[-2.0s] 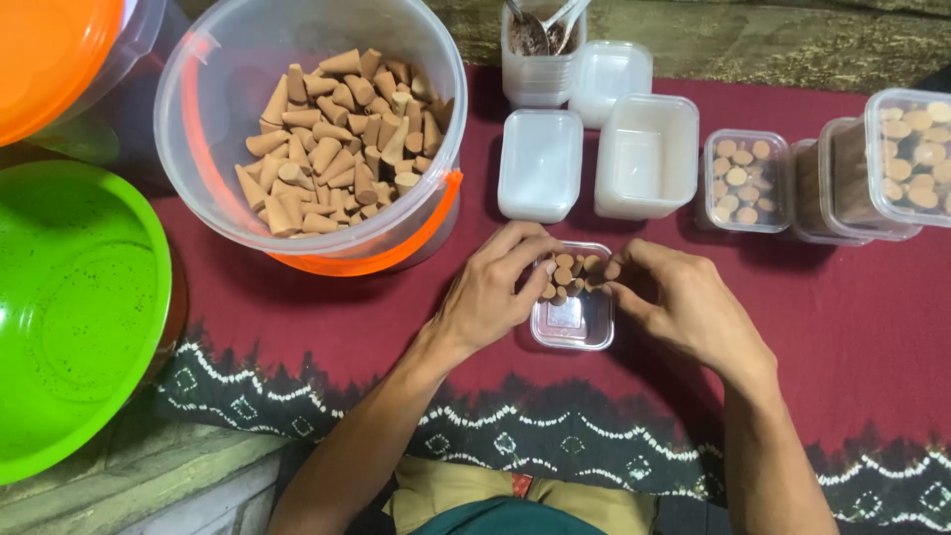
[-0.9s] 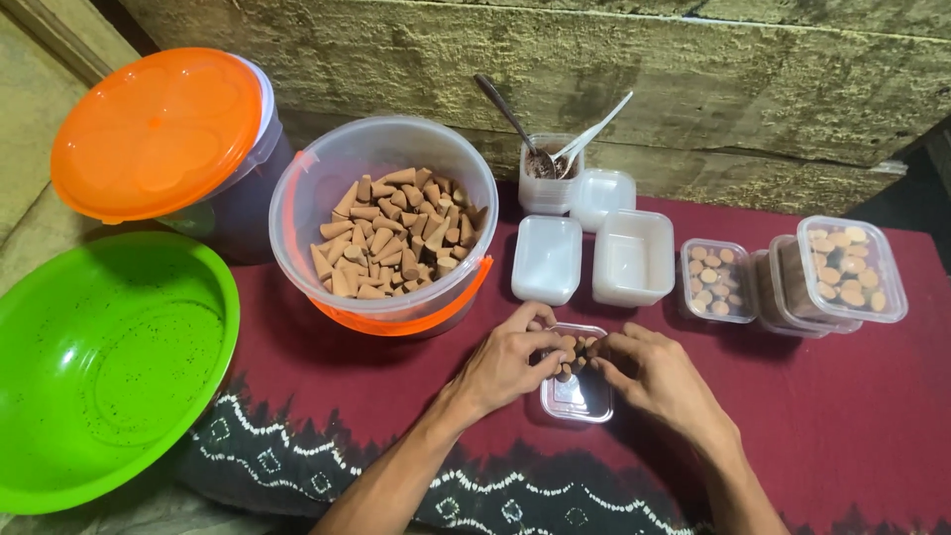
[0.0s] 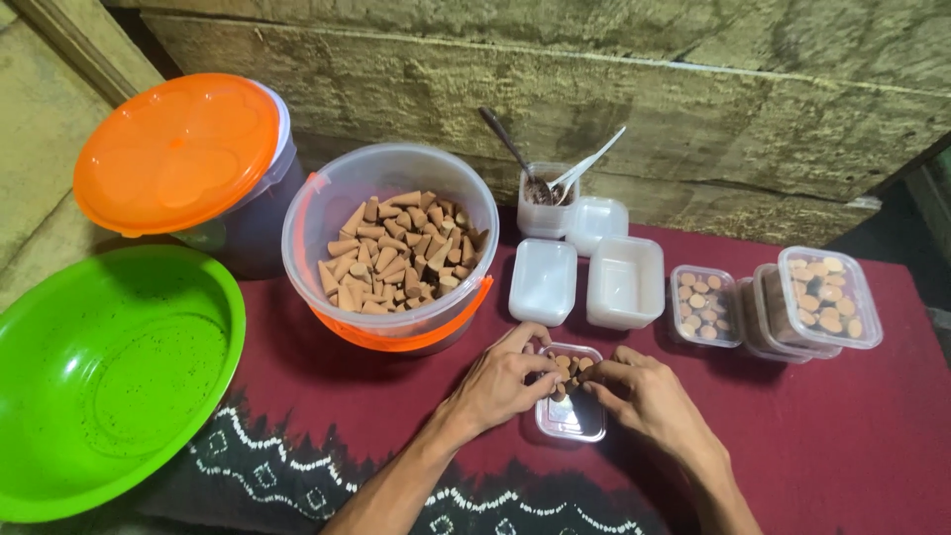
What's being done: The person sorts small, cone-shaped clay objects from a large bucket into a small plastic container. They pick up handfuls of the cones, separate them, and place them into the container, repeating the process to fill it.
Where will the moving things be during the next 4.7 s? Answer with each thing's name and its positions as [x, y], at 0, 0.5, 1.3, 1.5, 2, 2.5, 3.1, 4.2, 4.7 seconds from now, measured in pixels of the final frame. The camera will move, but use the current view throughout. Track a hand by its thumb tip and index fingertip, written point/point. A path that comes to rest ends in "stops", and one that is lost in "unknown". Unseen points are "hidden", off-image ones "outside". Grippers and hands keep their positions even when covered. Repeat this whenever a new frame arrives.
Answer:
left hand: [560, 375]/[561, 380] [559, 377]/[560, 374] [559, 372]/[563, 365] [556, 380]/[558, 367] [380, 221]/[384, 212] [382, 296]/[379, 274] [402, 304]/[398, 290] [355, 266]/[384, 269] [350, 267]/[366, 266]
right hand: [589, 388]/[589, 383] [590, 390]/[585, 378] [594, 387]/[591, 373] [595, 379]/[594, 363] [443, 254]/[450, 250] [438, 271]/[433, 269] [419, 307]/[430, 302] [418, 283]/[418, 268] [416, 239]/[425, 226]

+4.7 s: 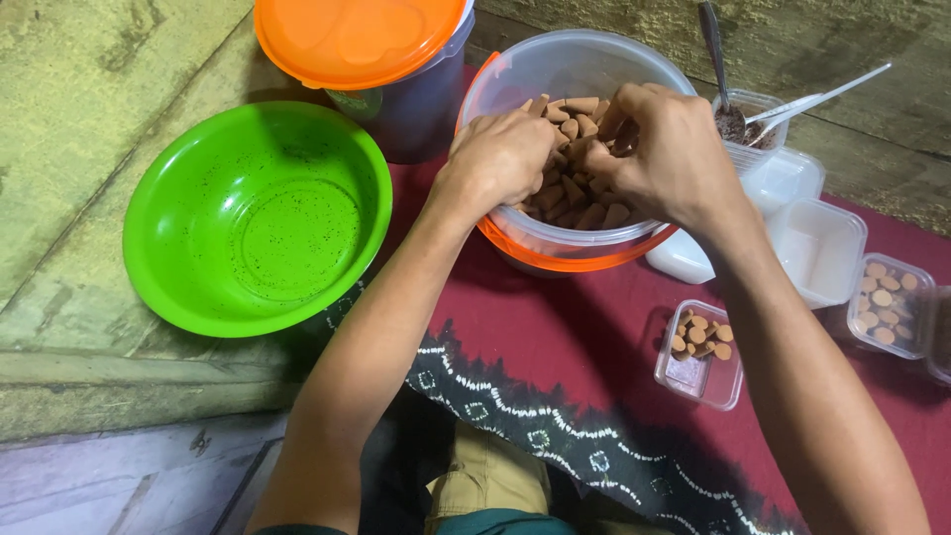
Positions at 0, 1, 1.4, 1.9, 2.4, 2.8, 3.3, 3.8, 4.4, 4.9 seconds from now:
small brown clay cone: hidden hidden hidden hidden hidden hidden hidden hidden [618, 123] [708, 390]
small brown clay cone: hidden hidden hidden hidden hidden [630, 97] [628, 99] [635, 98] [706, 272] [755, 390]
left hand: [503, 170]/[518, 172] [502, 170]/[518, 169] [513, 129]/[547, 117] [536, 140]/[546, 147] [545, 141]/[546, 152] [569, 134]/[586, 152] [539, 134]/[565, 141] [588, 142]/[580, 150] [592, 129]/[601, 135] [701, 400]/[715, 381]
right hand: [598, 153]/[610, 141] [620, 140]/[629, 132] [622, 129]/[637, 122] [617, 129]/[631, 122] [621, 124]/[634, 115] [632, 104]/[646, 102] [629, 102]/[646, 105] [634, 100]/[651, 101] [682, 144]/[699, 170] [743, 394]/[762, 375]

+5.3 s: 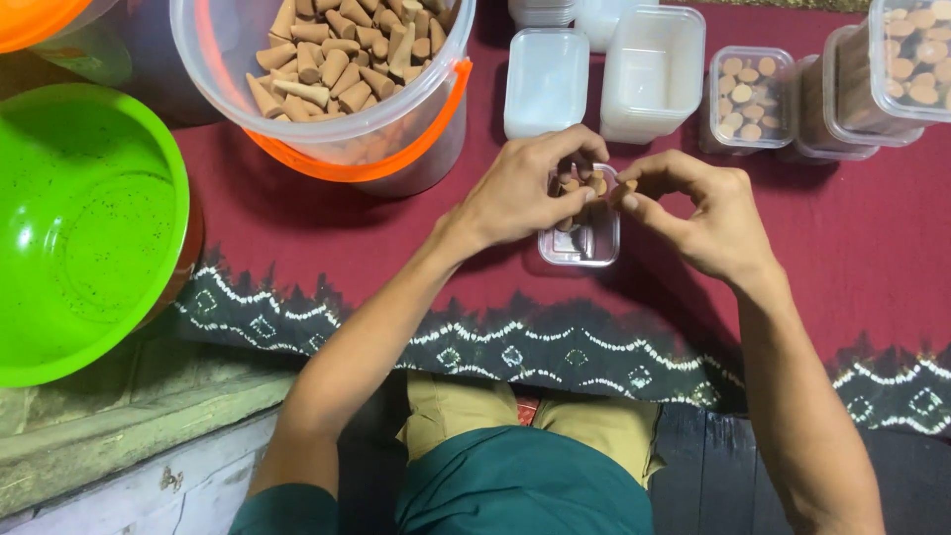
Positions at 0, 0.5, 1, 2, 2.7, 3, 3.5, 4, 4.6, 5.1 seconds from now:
small brown clay cone: [627, 187] [629, 187] [625, 187] [622, 194] [618, 197] [610, 209] [605, 215] [602, 221] [594, 217] [595, 216]
left hand: [592, 198]/[605, 168] [583, 190]/[588, 176] [578, 184]/[594, 171] [591, 217]/[597, 207] [574, 223]/[585, 212] [574, 217]/[587, 204] [568, 215]/[585, 205] [566, 208]/[580, 208] [572, 220]/[574, 214] [571, 221]/[575, 212]
right hand: [623, 195]/[622, 174] [627, 195]/[628, 182] [620, 189]/[629, 183] [620, 196]/[625, 190] [616, 200]/[622, 192] [604, 216]/[607, 201] [610, 217]/[611, 209] [602, 230]/[615, 216] stops

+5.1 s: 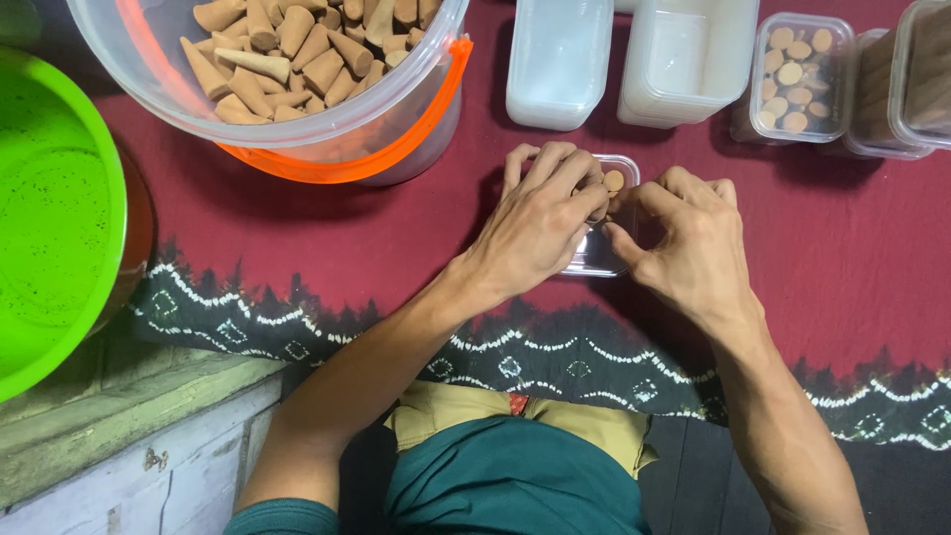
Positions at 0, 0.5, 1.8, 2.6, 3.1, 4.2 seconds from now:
left hand: [581, 223]/[587, 216] [583, 226]/[596, 206] [549, 145]/[554, 137] [203, 69]/[191, 37] outside outside
right hand: [616, 232]/[629, 216] [613, 229]/[623, 212] [664, 187]/[668, 170] [661, 150]/[671, 138] outside outside

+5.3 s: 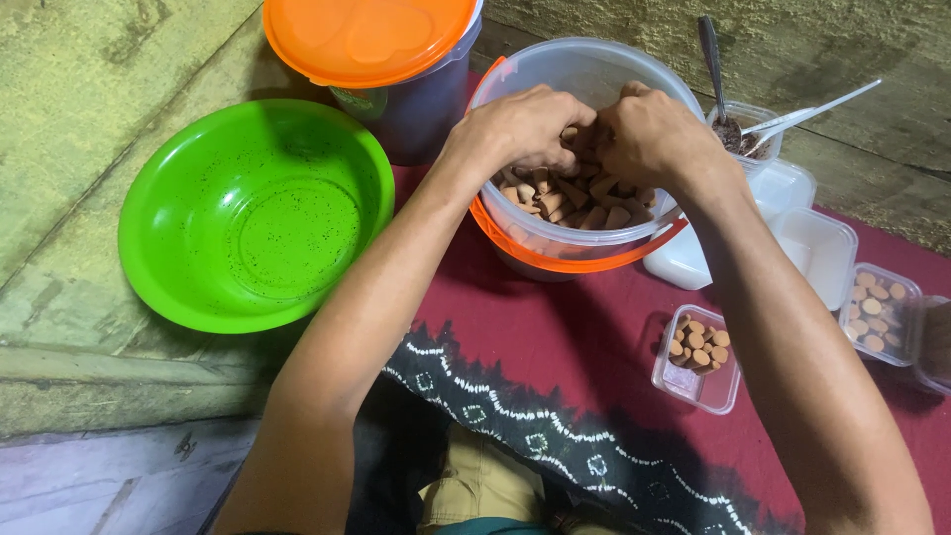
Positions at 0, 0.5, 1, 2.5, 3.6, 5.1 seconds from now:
small brown clay cone: hidden [567, 119] [569, 106] [705, 345] [711, 359] [703, 361]
small brown clay cone: hidden hidden hidden [771, 363] [753, 363] [751, 363]
left hand: [559, 163]/[568, 153] [556, 127]/[563, 117] [564, 114]/[569, 104] [715, 344]/[726, 341] [701, 365]/[709, 370] [693, 428]/[691, 397]
right hand: [614, 136]/[622, 148] [605, 149]/[587, 153] [599, 169]/[619, 162] [764, 372]/[761, 351] [746, 367]/[752, 349] [743, 365]/[751, 351]

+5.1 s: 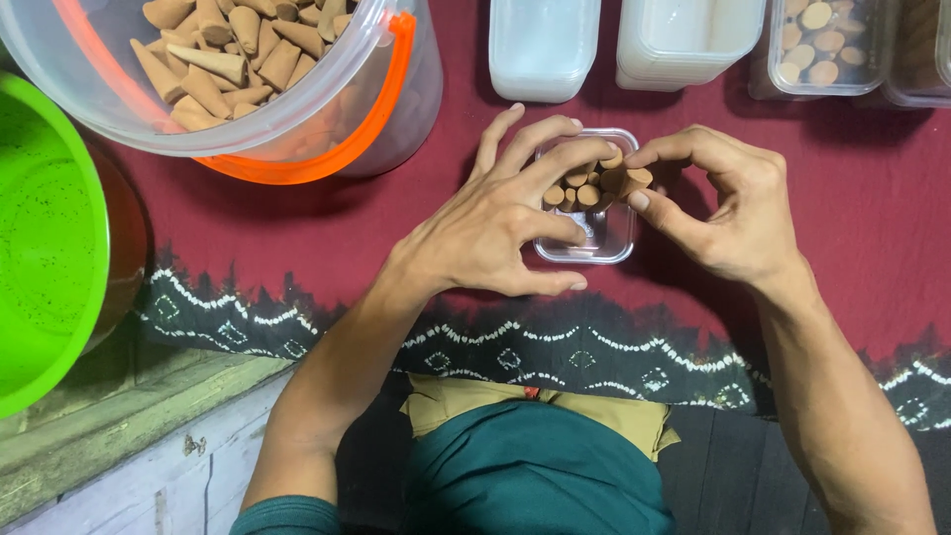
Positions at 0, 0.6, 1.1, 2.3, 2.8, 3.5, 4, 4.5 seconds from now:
small brown clay cone: [636, 180] [635, 179] [650, 164] stops
left hand: [584, 291]/[576, 251] [571, 232]/[578, 234] [572, 248]/[569, 245] [581, 232]/[574, 232] [578, 234]/[578, 233] [569, 233]/[576, 239] [571, 230]/[571, 229] [578, 230]/[567, 229]
right hand: [627, 186]/[632, 163] [627, 185]/[632, 162] [638, 172]/[649, 145] stops

